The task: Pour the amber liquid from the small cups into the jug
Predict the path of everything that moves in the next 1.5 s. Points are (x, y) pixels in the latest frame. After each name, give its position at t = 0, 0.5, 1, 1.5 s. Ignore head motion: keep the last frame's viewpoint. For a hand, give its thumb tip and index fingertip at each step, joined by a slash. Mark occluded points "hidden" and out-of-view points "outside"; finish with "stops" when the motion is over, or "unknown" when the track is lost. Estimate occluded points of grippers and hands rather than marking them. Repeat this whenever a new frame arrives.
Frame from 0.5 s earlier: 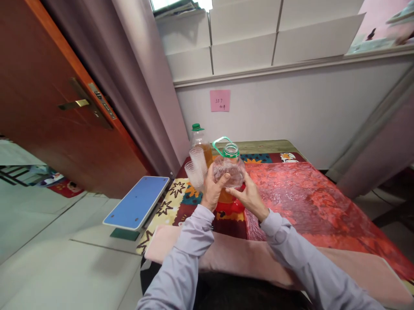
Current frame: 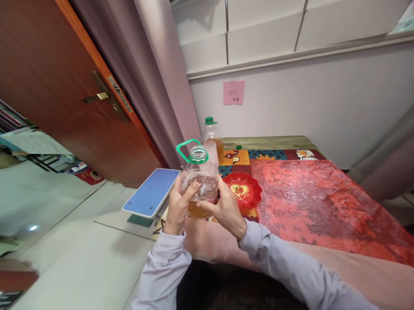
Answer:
open clear plastic jug with green handle: (200, 183) (190, 189) stops
left hand: (196, 182)/(192, 171) (180, 194)/(173, 181) (248, 155)/(259, 186) (255, 151)/(263, 183)
right hand: (196, 203)/(209, 174) (205, 197)/(213, 180) (305, 152)/(285, 181) (305, 157)/(290, 181)

